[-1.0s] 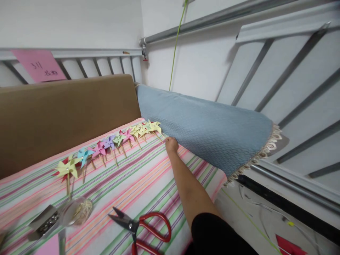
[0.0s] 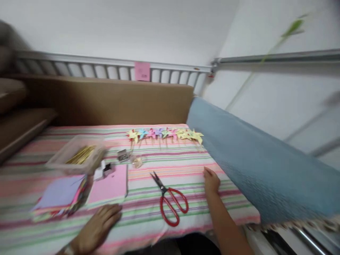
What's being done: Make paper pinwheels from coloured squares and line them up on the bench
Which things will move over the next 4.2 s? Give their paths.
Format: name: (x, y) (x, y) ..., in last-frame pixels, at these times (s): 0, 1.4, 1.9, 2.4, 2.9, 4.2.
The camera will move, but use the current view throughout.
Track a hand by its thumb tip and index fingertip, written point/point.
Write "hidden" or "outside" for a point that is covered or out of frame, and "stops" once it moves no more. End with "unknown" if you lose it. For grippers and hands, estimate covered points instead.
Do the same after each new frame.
left hand: (106, 221)/(123, 216) (105, 213)/(104, 215) (56, 202)/(65, 191) (70, 200)/(75, 185) (70, 198)/(73, 184) (56, 197)/(64, 191)

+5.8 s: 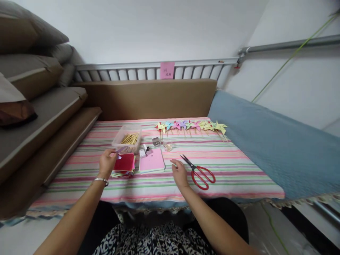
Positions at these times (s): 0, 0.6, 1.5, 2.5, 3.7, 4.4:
lavender paper square: hidden (150, 171) (133, 169) (133, 163) (142, 169) (142, 169)
red-handled scissors: (196, 171) (196, 171) (196, 170) (173, 207) (175, 215) (174, 213)
right hand: (171, 164)/(167, 161) (152, 167)/(152, 168) (198, 177)/(196, 169) (167, 226)/(163, 202) (162, 224)/(161, 214) (161, 224)/(160, 216)

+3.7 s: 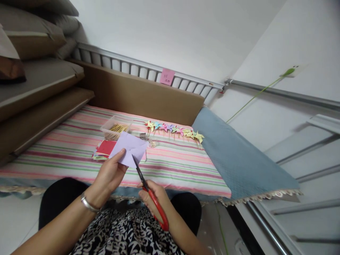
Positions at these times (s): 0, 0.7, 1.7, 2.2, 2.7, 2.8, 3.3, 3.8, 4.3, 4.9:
lavender paper square: (129, 150) (129, 149) (126, 149) (136, 167) (133, 159) (130, 158) stops
red-handled scissors: (148, 191) (148, 190) (145, 192) (159, 167) (157, 168) (158, 176) (151, 197) stops
left hand: (126, 150)/(127, 144) (125, 150)/(127, 144) (122, 149)/(123, 145) (138, 162)/(138, 159) (136, 162)/(136, 158) (133, 159)/(132, 158) (128, 159)/(129, 156) stops
right hand: (137, 191)/(137, 188) (137, 190)/(137, 188) (139, 200)/(135, 190) (149, 171)/(151, 160) (146, 170)/(148, 159) (147, 177)/(148, 167) (141, 199)/(140, 197) stops

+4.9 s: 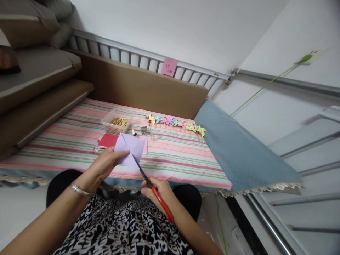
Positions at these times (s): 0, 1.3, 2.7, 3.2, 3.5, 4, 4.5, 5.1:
lavender paper square: (130, 151) (137, 156) (130, 154) (131, 154) (131, 154) (128, 153) (134, 165) (141, 164)
red-handled scissors: (152, 187) (156, 158) (152, 189) (153, 188) (153, 189) (154, 192) (169, 178) (161, 158)
left hand: (131, 152)/(131, 149) (139, 158)/(139, 154) (131, 154)/(130, 150) (132, 153)/(131, 150) (132, 154)/(130, 150) (129, 153)/(128, 149) (134, 165)/(135, 161) (135, 158)/(139, 157)
right hand: (140, 190)/(141, 188) (146, 160)/(150, 151) (142, 193)/(141, 188) (143, 192)/(142, 188) (143, 193)/(142, 188) (147, 197)/(144, 189) (158, 179)/(158, 167) (152, 160)/(154, 151)

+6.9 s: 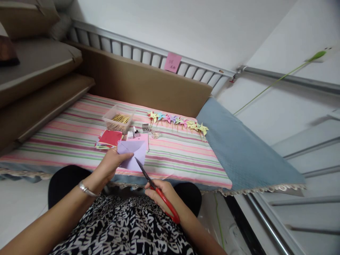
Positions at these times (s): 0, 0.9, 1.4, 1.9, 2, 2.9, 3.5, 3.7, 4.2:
lavender paper square: (133, 154) (133, 154) (132, 154) (125, 151) (125, 151) (137, 151) (134, 156) stops
red-handled scissors: (155, 188) (155, 187) (155, 188) (176, 164) (178, 157) (178, 149) stops
left hand: (135, 153)/(134, 149) (135, 153)/(133, 149) (135, 153)/(133, 149) (128, 152)/(127, 147) (128, 152)/(127, 147) (131, 156)/(131, 149) (132, 153)/(134, 149) stops
right hand: (145, 191)/(145, 190) (145, 190)/(145, 190) (149, 194)/(145, 187) (176, 166)/(175, 160) (178, 160)/(179, 154) (144, 148)/(144, 149) (147, 164)/(138, 164) (142, 169)/(137, 164) (141, 171)/(134, 167)

